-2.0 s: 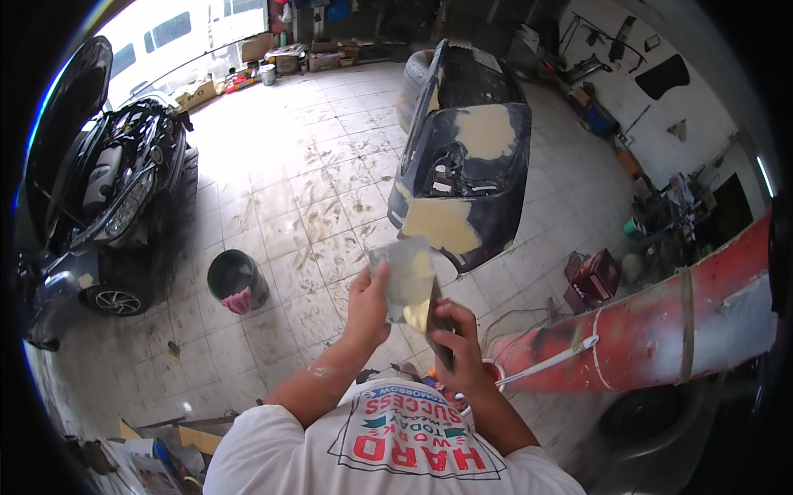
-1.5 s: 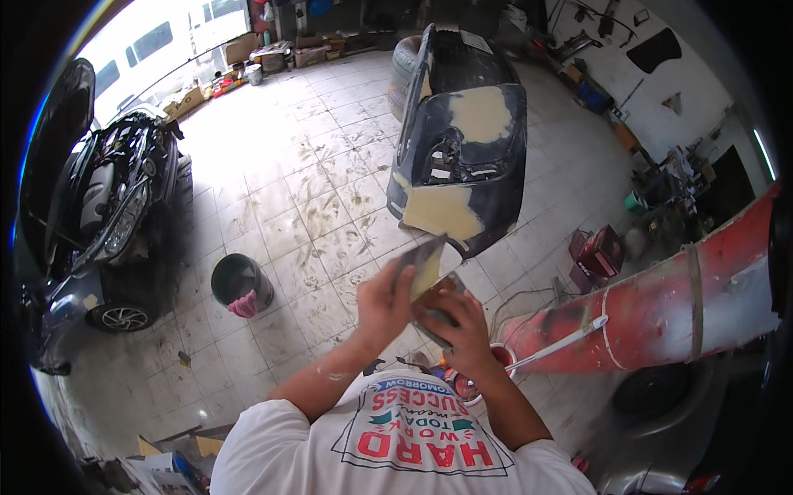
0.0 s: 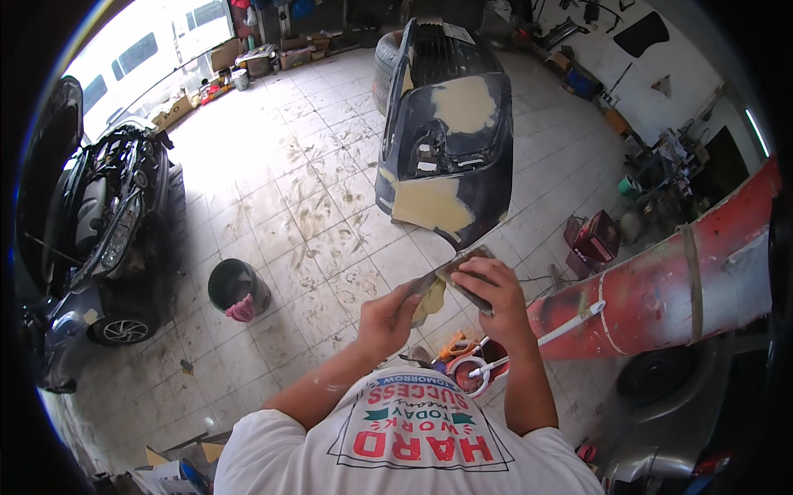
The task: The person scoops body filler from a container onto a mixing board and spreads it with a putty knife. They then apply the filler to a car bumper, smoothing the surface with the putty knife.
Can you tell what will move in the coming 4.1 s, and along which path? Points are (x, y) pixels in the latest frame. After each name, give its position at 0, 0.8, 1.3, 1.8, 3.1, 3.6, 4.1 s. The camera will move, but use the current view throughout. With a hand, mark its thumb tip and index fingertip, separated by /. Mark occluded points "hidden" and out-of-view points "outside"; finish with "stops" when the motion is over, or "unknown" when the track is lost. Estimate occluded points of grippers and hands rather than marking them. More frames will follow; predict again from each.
square metal mixing board: (425, 295) (403, 273) (381, 226) (380, 259) (405, 264) (412, 258) (419, 247)
putty knife with brown grip: (470, 275) (474, 293) (432, 295) (462, 265) (423, 271) (409, 288) (474, 245)
left hand: (414, 298)/(418, 284) (387, 258)/(396, 255) (358, 220)/(363, 213) (365, 249)/(371, 247) (398, 255)/(402, 254) (406, 257)/(407, 255) (412, 242)/(421, 236)
right hand: (481, 307)/(457, 285) (474, 313)/(456, 287) (438, 302)/(437, 284) (470, 267)/(469, 256) (419, 286)/(416, 272) (411, 301)/(402, 286) (470, 254)/(479, 239)

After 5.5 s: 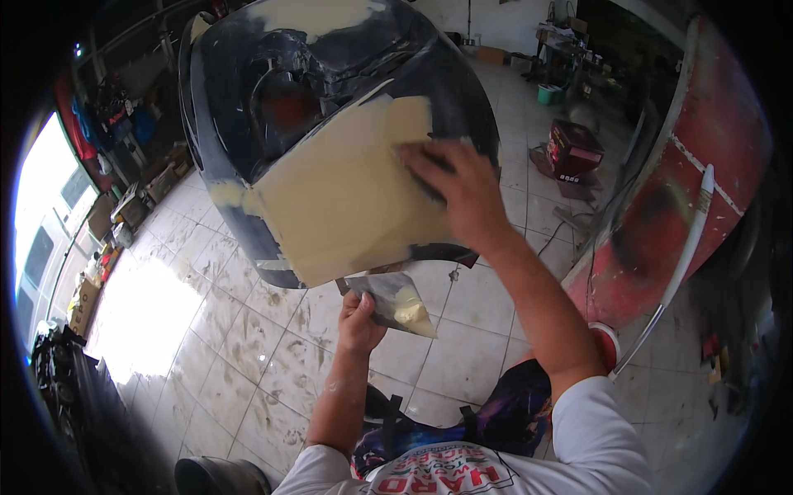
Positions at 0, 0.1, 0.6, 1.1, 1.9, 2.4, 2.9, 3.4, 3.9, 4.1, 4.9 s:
square metal mixing board: (393, 303) (391, 299) (391, 292) (390, 298) (386, 300) (399, 296) (402, 304) (415, 299) (410, 295) stops
putty knife with brown grip: (429, 167) (428, 216) (423, 99) (421, 235) (403, 192) (462, 299) (464, 144) (437, 157) (472, 145) (445, 69) (468, 120)
left hand: (361, 295)/(376, 267) (359, 292)/(373, 265) (361, 288)/(375, 265) (360, 291)/(377, 263) (355, 290)/(372, 262) (384, 309)/(388, 296) (383, 295)/(386, 275) (391, 289)/(409, 271) (386, 288)/(402, 264) stops
right hand: (444, 189)/(410, 154) (435, 238)/(405, 208) (454, 124)/(411, 90) (426, 250)/(398, 221) (406, 218)/(379, 184) (464, 332)/(438, 320) (491, 165)/(450, 135) (448, 179)/(422, 142) (495, 167)/(456, 131) (475, 89)/(435, 60) (495, 143)/(451, 109)

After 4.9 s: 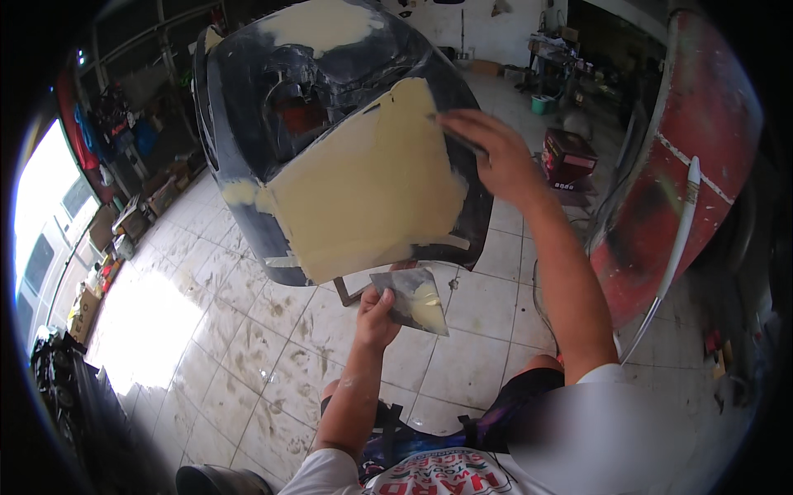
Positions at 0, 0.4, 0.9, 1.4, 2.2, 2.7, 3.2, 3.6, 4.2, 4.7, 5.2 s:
square metal mixing board: (410, 299) (412, 303) (409, 300) (412, 305) (419, 316) (419, 333) (418, 340) (366, 313) (393, 289) (381, 298) (384, 296)
putty knife with brown grip: (461, 132) (448, 131) (474, 199) (424, 130) (460, 348) (474, 351) (460, 343) (473, 303) (395, 126) (417, 240) (444, 92)
left hand: (386, 292)/(402, 270) (389, 295)/(405, 277) (384, 294)/(399, 269) (385, 298)/(402, 275) (398, 316)/(404, 305) (396, 329)/(402, 321) (408, 339)/(406, 331) (346, 308)/(352, 296) (369, 278)/(381, 265) (353, 288)/(367, 269) (356, 289)/(368, 268)
right hand: (487, 153)/(446, 122) (467, 154)/(436, 123) (488, 211)/(459, 184) (439, 155)/(407, 118) (461, 361)/(454, 342) (480, 364)/(474, 339) (474, 362)/(451, 339) (475, 317)/(471, 292) (427, 144)/(373, 126) (432, 261)/(398, 245) (471, 116)/(435, 81)

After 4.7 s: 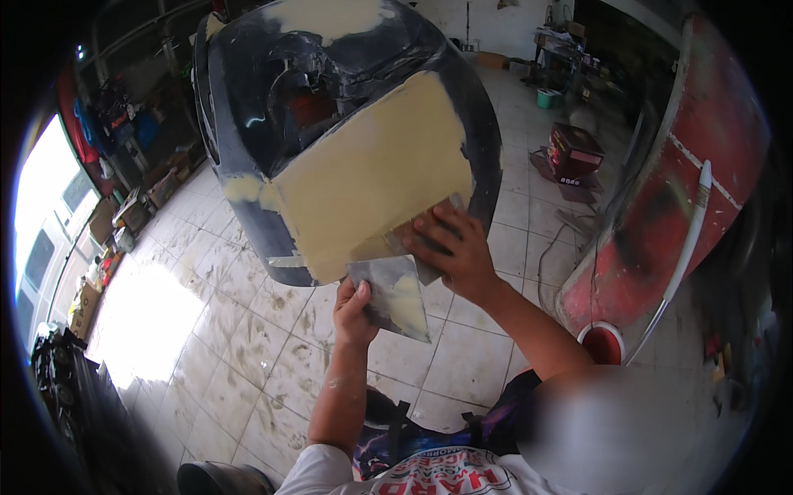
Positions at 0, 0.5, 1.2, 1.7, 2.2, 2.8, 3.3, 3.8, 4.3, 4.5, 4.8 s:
square metal mixing board: (389, 297) (392, 294) (390, 298) (391, 290) (389, 290) (418, 327) (411, 311) (440, 295) (436, 300) stops
putty knife with brown grip: (428, 238) (460, 83) (428, 253) (464, 78) (435, 255) (462, 352) (464, 339) (469, 144) (500, 141) (455, 72) (469, 135)
left hand: (360, 286)/(374, 267) (363, 287)/(376, 265) (359, 288)/(372, 266) (360, 284)/(371, 260) (357, 282)/(366, 258) (399, 327)/(403, 316) (392, 321)/(395, 309) (421, 288)/(427, 265) (417, 293)/(431, 275) stops
right hand: (443, 259)/(408, 242) (487, 109)/(450, 72) (442, 270)/(408, 244) (495, 98)/(466, 74) (453, 275)/(433, 242) (464, 363)/(454, 339) (475, 356)/(448, 337) (486, 169)/(470, 132) (516, 157)/(491, 128) (475, 80)/(441, 54) (481, 154)/(453, 118)

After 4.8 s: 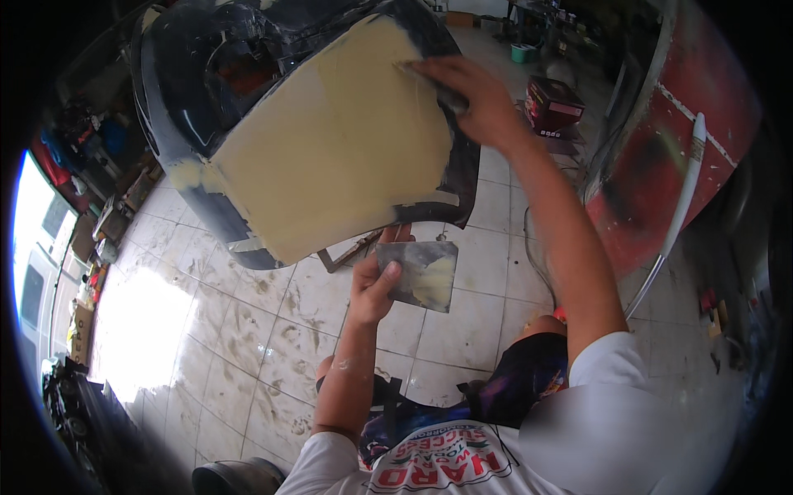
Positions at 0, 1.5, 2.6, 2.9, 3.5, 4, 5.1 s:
square metal mixing board: (418, 273) (387, 273) (384, 274) (381, 280) (383, 276) (386, 284) (391, 287)
putty knife with brown grip: (436, 84) (477, 180) (452, 180) (419, 231) (427, 24) (394, 141) (479, 269)
left hand: (393, 265)/(407, 240) (364, 266)/(369, 248) (353, 272)/(366, 241) (351, 274)/(366, 244) (354, 271)/(372, 248) (357, 279)/(376, 256) (380, 291)/(379, 277)
right hand: (451, 104)/(416, 67) (486, 194)/(458, 157) (465, 210)/(450, 164) (417, 254)/(404, 220) (456, 53)/(411, 5) (396, 172)/(363, 130) (483, 297)/(457, 281)

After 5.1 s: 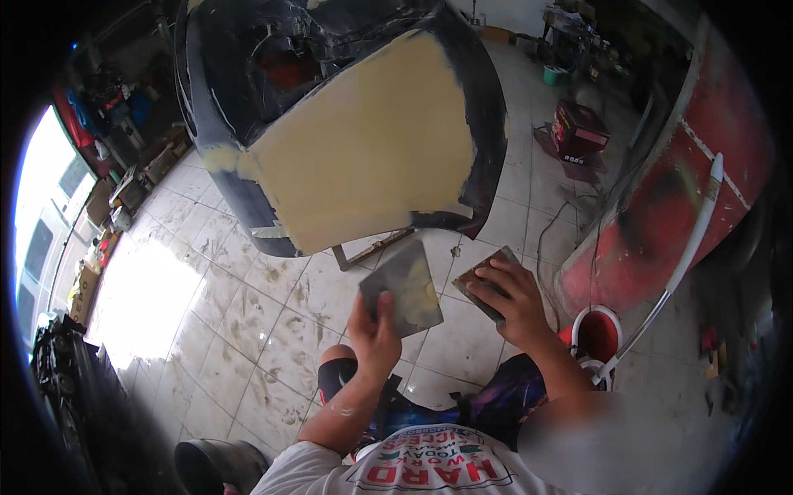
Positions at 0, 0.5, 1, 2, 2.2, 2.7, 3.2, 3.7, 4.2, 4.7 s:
square metal mixing board: (403, 291) (413, 288) (416, 266) (426, 278) (417, 274) (367, 296) (380, 265) (405, 267) (393, 268) (389, 273)
putty knife with brown grip: (488, 283) (502, 124) (440, 88) (496, 43) (467, 63) (431, 309) (452, 276) (443, 53) (417, 76) (418, 149)
left hand: (391, 293)/(391, 280) (392, 280)/(397, 257) (389, 265)/(398, 246) (402, 270)/(409, 246) (394, 272)/(405, 249) (352, 307)/(344, 284) (368, 280)/(362, 264) (388, 271)/(393, 251) (371, 273)/(377, 252) (365, 277)/(375, 257)
right hand: (489, 312)/(466, 293) (508, 144)/(488, 103) (456, 105)/(430, 68) (502, 35)/(496, 14) (468, 47)/(465, 20) (442, 334)/(437, 327) (457, 314)/(410, 303) (451, 73)/(433, 32) (424, 103)/(395, 62) (411, 187)/(388, 153)

